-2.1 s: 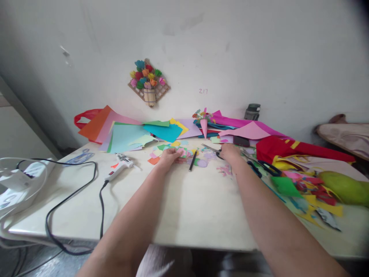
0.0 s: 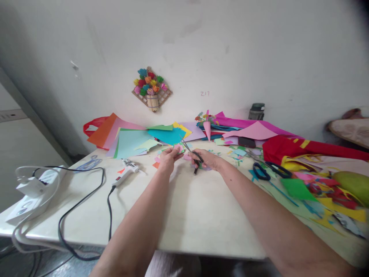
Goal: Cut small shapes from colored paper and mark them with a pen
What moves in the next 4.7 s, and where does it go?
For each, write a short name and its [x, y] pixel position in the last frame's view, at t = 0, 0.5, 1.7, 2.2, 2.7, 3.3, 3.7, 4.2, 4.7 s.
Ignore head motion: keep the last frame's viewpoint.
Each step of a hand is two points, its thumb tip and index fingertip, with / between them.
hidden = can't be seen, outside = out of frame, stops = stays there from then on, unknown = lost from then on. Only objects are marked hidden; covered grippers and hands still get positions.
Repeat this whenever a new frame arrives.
small pink paper piece: [178, 148] [179, 149] [179, 149] [179, 149] [178, 150] [177, 152] [178, 154] [179, 155] [180, 158]
left hand: [180, 147]/[179, 150] [181, 147]/[179, 151] [182, 147]/[180, 150] [181, 148]/[180, 150] [181, 149]/[179, 152] [179, 151]/[179, 153] [179, 152]/[178, 154] [180, 153]/[179, 155] [183, 158]/[181, 160]
right hand: [188, 155]/[191, 159] [187, 154]/[191, 160] [187, 155]/[192, 160] [187, 157]/[193, 160] [188, 158]/[193, 160] [187, 158]/[195, 162] [189, 160]/[197, 163] [190, 159]/[195, 163] [193, 161]/[198, 165]

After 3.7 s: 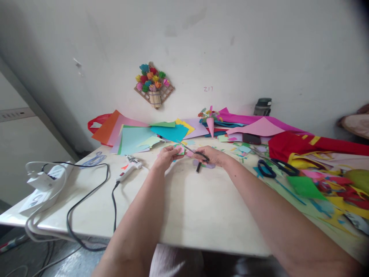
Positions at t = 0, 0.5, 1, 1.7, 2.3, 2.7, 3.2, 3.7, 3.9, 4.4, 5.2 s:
small black-handled scissors: [195, 152] [195, 152] [197, 153] [197, 157] [197, 157] [197, 158] [199, 159] [200, 158] [204, 152] [196, 141] [194, 142]
small pink paper piece: [180, 151] [181, 152] [183, 155] [184, 159] [184, 161] [184, 161] [184, 162] [184, 162] [184, 157] [189, 151] [190, 154]
left hand: [182, 149]/[181, 150] [182, 149]/[181, 151] [185, 155]/[184, 157] [187, 160]/[184, 161] [187, 161]/[185, 162] [186, 161]/[184, 163] [186, 162]/[183, 164] [186, 161]/[184, 163] [184, 155]/[181, 156] [189, 150]/[186, 153] [192, 154]/[187, 157]
right hand: [191, 156]/[199, 160] [193, 155]/[198, 159] [196, 158]/[201, 162] [198, 163]/[200, 164] [198, 163]/[197, 165] [198, 164]/[196, 165] [199, 166]/[196, 164] [200, 166]/[199, 162] [199, 157]/[200, 156] [190, 150]/[194, 144] [194, 151]/[193, 144]

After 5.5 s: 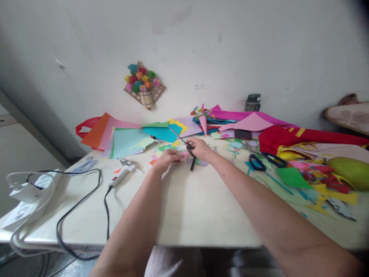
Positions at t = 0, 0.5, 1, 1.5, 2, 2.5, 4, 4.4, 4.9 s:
small pink paper piece: [183, 155] [184, 154] [184, 155] [184, 156] [177, 143] [172, 141] [174, 142] [176, 146] [177, 147]
left hand: [185, 156]/[180, 159] [185, 154]/[179, 158] [186, 154]/[181, 156] [187, 156]/[182, 158] [179, 144]/[173, 149] [174, 142]/[169, 147] [175, 143]/[170, 147] [175, 147]/[171, 150] [176, 148]/[172, 151]
right hand: [186, 151]/[185, 146] [185, 151]/[186, 144] [185, 150]/[186, 142] [185, 151]/[186, 144] [181, 146]/[185, 145] [177, 149]/[181, 153] [179, 149]/[182, 152] [183, 150]/[185, 155] [184, 151]/[187, 155]

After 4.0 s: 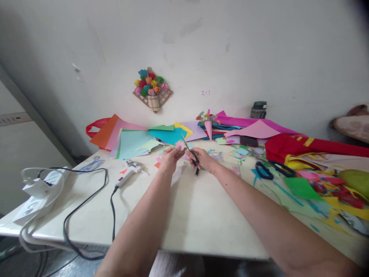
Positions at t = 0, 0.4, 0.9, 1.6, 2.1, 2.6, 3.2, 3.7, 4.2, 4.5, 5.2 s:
small black-handled scissors: [190, 151] [193, 153] [194, 154] [194, 154] [194, 153] [217, 151] [219, 154] stops
small pink paper piece: [180, 145] [183, 149] [184, 151] [184, 152] [184, 154] [183, 155] [188, 156] stops
left hand: [181, 147]/[176, 151] [182, 150]/[177, 153] [182, 152]/[178, 154] [182, 152]/[177, 155] [182, 153]/[175, 157] [184, 154]/[179, 158] [188, 156]/[182, 159] [185, 153]/[185, 157] [191, 157]/[185, 161] stops
right hand: [185, 153]/[188, 156] [189, 154]/[191, 159] [190, 155]/[193, 159] [190, 157]/[193, 160] [190, 157]/[193, 158] [218, 154]/[220, 152] [191, 150]/[194, 157] [188, 153]/[193, 157] stops

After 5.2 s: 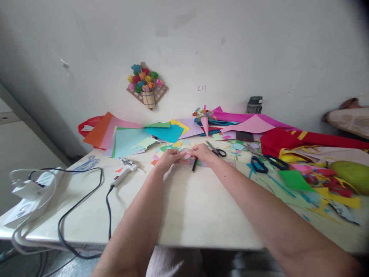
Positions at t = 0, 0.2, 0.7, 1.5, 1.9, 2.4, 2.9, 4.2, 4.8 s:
small pink paper piece: [186, 154] [187, 154] [186, 154] [185, 153] [184, 158] [184, 165] stops
left hand: [187, 153]/[181, 157] [188, 153]/[182, 157] [187, 153]/[181, 157] [186, 152]/[180, 156] [184, 158]/[179, 161] [183, 164]/[180, 165] [183, 165]/[180, 166] [186, 175]/[186, 167] [188, 175]/[187, 166]
right hand: [184, 153]/[190, 155] [185, 152]/[190, 155] [186, 153]/[190, 155] [187, 154]/[189, 155] [183, 159]/[186, 161] [185, 164]/[188, 167] [186, 166]/[186, 167] [199, 154]/[194, 153] [202, 155]/[197, 158]

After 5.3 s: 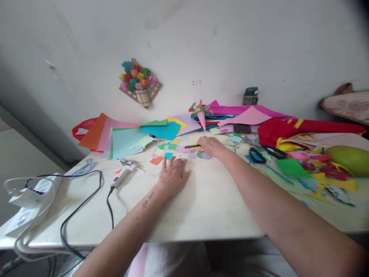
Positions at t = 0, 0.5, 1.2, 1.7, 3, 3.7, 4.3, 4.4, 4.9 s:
black pen: [193, 146] [195, 139] [191, 144] stops
right hand: [202, 145]/[198, 147] [185, 144]/[184, 146] [183, 149]/[183, 152] stops

